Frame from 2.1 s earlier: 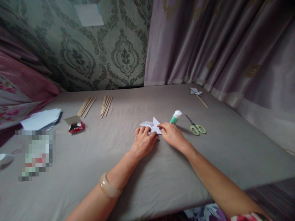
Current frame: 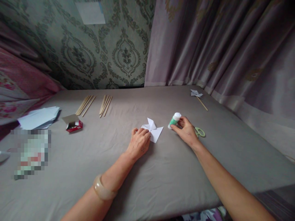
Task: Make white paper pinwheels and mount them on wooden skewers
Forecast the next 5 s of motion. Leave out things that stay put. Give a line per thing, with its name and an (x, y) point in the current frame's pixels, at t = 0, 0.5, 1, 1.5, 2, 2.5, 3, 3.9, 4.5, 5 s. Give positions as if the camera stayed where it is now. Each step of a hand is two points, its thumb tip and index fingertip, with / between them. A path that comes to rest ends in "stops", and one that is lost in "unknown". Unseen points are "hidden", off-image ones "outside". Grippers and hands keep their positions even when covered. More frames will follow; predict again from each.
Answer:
green and white glue stick: (174, 121) (156, 128) (151, 129) (148, 127) (151, 128) (169, 117) (176, 117) (178, 119) stops
right hand: (171, 124)/(176, 117) (161, 130)/(157, 127) (156, 127)/(153, 129) (151, 124)/(148, 124) (149, 125)/(150, 121) (170, 110)/(170, 120) (177, 118)/(173, 119) (173, 134)/(173, 134) (157, 141)/(154, 139) (157, 139)/(155, 140)

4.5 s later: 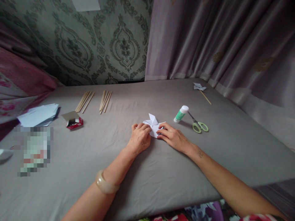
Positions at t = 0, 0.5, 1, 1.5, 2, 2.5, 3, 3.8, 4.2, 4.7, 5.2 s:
left hand: (147, 134)/(153, 133) (148, 134)/(152, 133) (149, 134)/(153, 134) (149, 134)/(153, 133) (149, 134)/(152, 133) (149, 134)/(153, 133) (149, 135)/(153, 134) (149, 134)/(152, 134) (149, 134)/(152, 134) (147, 132)/(152, 133) (143, 127)/(148, 126)
right hand: (158, 136)/(156, 135) (158, 134)/(156, 136) (159, 131)/(156, 127) (155, 127)/(153, 128) (154, 126)/(154, 127) (154, 125)/(153, 127) (154, 126)/(154, 127) (154, 125)/(154, 126) (152, 126)/(151, 127) (154, 129)/(152, 131) (157, 129)/(151, 129)

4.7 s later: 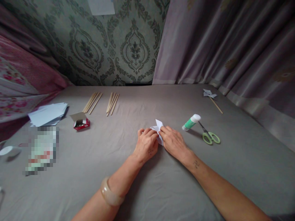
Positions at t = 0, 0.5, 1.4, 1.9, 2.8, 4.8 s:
left hand: (155, 139)/(160, 140) (151, 134)/(156, 132) (145, 131)/(151, 133) (137, 145)/(142, 140) (74, 128)/(79, 126) (84, 125)/(84, 127)
right hand: (162, 136)/(159, 138) (165, 136)/(158, 136) (173, 131)/(167, 133) (146, 165)/(150, 169) (142, 171)/(151, 173) (142, 169)/(151, 168)

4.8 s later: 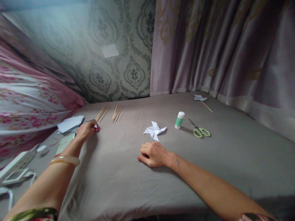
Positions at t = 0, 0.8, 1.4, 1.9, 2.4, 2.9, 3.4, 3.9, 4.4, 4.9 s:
white paper pinwheel: (155, 131) (155, 131) (155, 131) (155, 131) (155, 131) (154, 130) (151, 126) (147, 126) stops
small metal thumbtack: hidden hidden (146, 134) (148, 135) (160, 126) (160, 125) (158, 124) (151, 131) stops
left hand: (96, 128)/(95, 129) (111, 128)/(111, 126) (145, 136)/(145, 132) (149, 137)/(148, 135) (150, 125)/(149, 125) (154, 128)/(152, 129) (151, 124)/(147, 125) (149, 128)/(146, 127) (151, 129)/(151, 128) (151, 128)/(152, 128)
right hand: (139, 159)/(146, 159) (140, 151)/(146, 153) (148, 136)/(144, 136) (149, 135)/(148, 137) (159, 123)/(161, 125) (159, 123)/(160, 125) (158, 124)/(158, 124) (153, 132)/(152, 133) (155, 130)/(153, 131) (155, 130)/(153, 130)

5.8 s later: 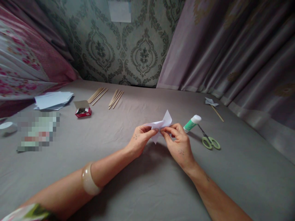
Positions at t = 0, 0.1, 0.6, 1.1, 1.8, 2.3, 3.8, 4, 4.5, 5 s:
white paper pinwheel: (159, 125) (160, 125) (173, 124) (181, 124) (183, 127) (177, 129) (173, 129) (173, 129) (175, 132) (171, 137)
left hand: (161, 130)/(162, 128) (161, 130)/(162, 128) (163, 133)/(162, 129) (163, 132)/(162, 127) (162, 132)/(162, 129) (161, 132)/(160, 130) stops

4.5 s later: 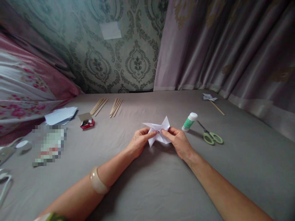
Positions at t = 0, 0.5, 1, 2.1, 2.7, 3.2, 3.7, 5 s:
white paper pinwheel: (158, 132) (157, 132) (158, 133) (160, 131) (160, 131) (160, 132) (160, 131) (179, 103)
small metal thumbtack: (159, 131) (157, 132) (158, 133) (160, 131) (159, 131) (160, 132) (160, 131) (179, 105)
wooden skewer: (118, 108) (118, 108) (118, 108) (118, 108) (116, 106) (116, 126) (125, 140) (141, 109)
left hand: (158, 133)/(158, 132) (157, 131)/(158, 134) (157, 132)/(159, 134) (119, 113)/(121, 112) (114, 114)/(116, 114) (116, 134)/(117, 136) (127, 146)/(128, 141) (152, 96)/(151, 99)
right hand: (160, 130)/(158, 130) (158, 132)/(156, 133) (157, 136)/(156, 132) (161, 130)/(159, 129) (160, 131)/(159, 130) (160, 132)/(159, 130) (161, 131)/(160, 130) (179, 107)/(179, 102)

